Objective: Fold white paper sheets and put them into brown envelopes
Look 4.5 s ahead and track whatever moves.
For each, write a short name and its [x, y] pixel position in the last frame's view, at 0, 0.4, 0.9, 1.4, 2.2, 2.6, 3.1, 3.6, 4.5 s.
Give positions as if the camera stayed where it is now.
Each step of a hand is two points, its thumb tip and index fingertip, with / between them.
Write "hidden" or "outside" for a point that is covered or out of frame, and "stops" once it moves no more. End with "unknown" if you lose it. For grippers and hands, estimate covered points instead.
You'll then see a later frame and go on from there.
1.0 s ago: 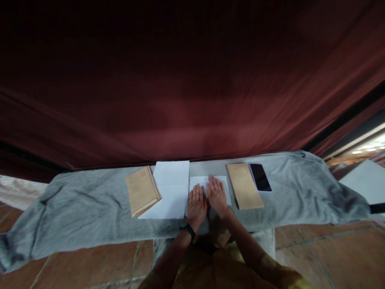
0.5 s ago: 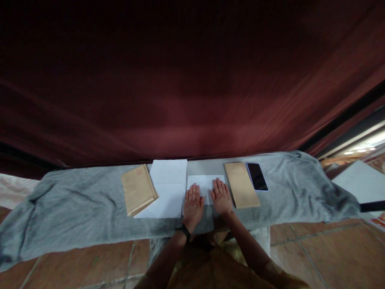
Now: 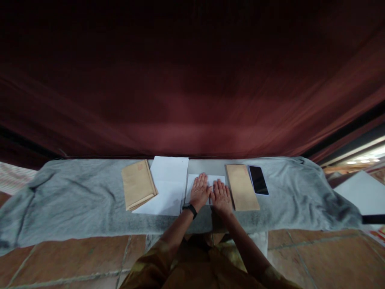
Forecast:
folded white paper sheet: [207, 189] [207, 190] [206, 190] [206, 185] [208, 198] stops
left hand: [211, 187]/[207, 176] [204, 201]/[204, 189] [196, 205]/[204, 197] [196, 195]/[199, 197] [190, 190]/[192, 183] [189, 193]/[194, 186] [206, 201]/[207, 189] [208, 201]/[206, 188] [226, 172]/[228, 165]
right hand: [213, 194]/[215, 183] [212, 193]/[215, 182] [212, 208]/[210, 196] [222, 199]/[216, 195] [228, 187]/[225, 182] [226, 192]/[224, 180] [210, 201]/[209, 189] [236, 172]/[238, 165] [256, 204]/[259, 199]

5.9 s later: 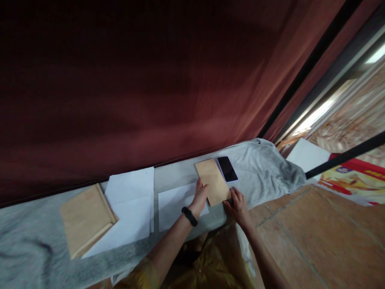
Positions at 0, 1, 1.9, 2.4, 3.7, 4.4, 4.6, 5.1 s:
left hand: [210, 187]/[209, 175] [179, 215]/[176, 200] [175, 206]/[168, 194] [182, 206]/[179, 194] [173, 208]/[166, 198] [177, 206]/[168, 196] [174, 208]/[166, 197] [174, 209]/[167, 197]
right hand: [226, 201]/[229, 189] [185, 207]/[186, 194] [186, 199]/[187, 186] [187, 198]/[187, 186] [186, 199]/[193, 186] [187, 199]/[193, 186] [187, 199]/[193, 186] [185, 213]/[186, 199]

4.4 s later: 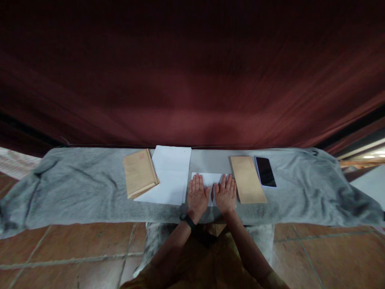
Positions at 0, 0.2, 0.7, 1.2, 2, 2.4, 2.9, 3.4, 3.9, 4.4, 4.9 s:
left hand: [207, 188]/[201, 176] [204, 189]/[199, 177] [204, 190]/[200, 177] [207, 189]/[203, 177] [205, 176]/[207, 170] [208, 171]/[209, 172] [201, 199]/[207, 198] [204, 208]/[210, 205] [218, 197]/[215, 184] [212, 196]/[209, 182] [214, 196]/[210, 182]
right hand: [217, 186]/[225, 175] [218, 185]/[226, 175] [213, 197]/[216, 185] [217, 201]/[224, 188] [218, 201]/[224, 188] [222, 202]/[225, 189] [233, 219]/[230, 207] [216, 201]/[215, 189] [217, 202]/[215, 189] [213, 191]/[210, 180] [216, 192]/[212, 182]

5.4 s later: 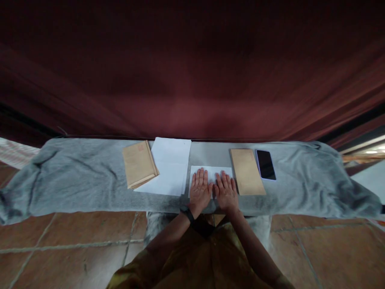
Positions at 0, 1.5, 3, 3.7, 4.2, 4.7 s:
left hand: [211, 185]/[208, 172] [208, 183]/[204, 169] [211, 187]/[211, 174] [210, 218]/[212, 199] stops
right hand: [217, 187]/[217, 176] [215, 186]/[215, 175] [219, 201]/[221, 188] [213, 205]/[213, 191] [207, 186]/[207, 175] [208, 181]/[207, 170]

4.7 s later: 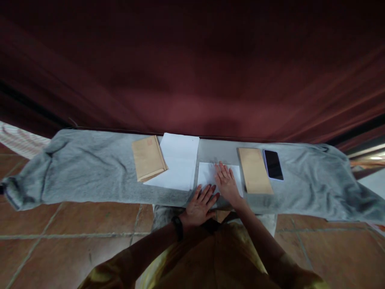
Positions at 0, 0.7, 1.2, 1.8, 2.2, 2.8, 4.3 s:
left hand: [217, 214]/[219, 195] [216, 178]/[212, 164] [223, 191]/[222, 177] [225, 206]/[225, 189] [226, 207]/[226, 189] [223, 202]/[225, 187] [214, 196]/[215, 183]
right hand: [217, 177]/[216, 166] [219, 194]/[218, 181] [223, 195]/[219, 181] [223, 179]/[219, 169] [223, 173]/[223, 163] [225, 194]/[229, 181] [241, 191]/[237, 190]

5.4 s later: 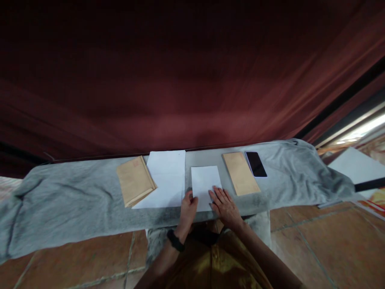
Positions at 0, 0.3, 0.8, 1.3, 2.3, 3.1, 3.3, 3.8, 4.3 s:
right hand: [212, 205]/[209, 192] [210, 209]/[208, 196] [209, 211]/[207, 198] [210, 210]/[208, 196] [210, 198]/[208, 186] [217, 196]/[216, 183] [218, 199]/[219, 185] [218, 203]/[217, 189] [218, 203]/[217, 190]

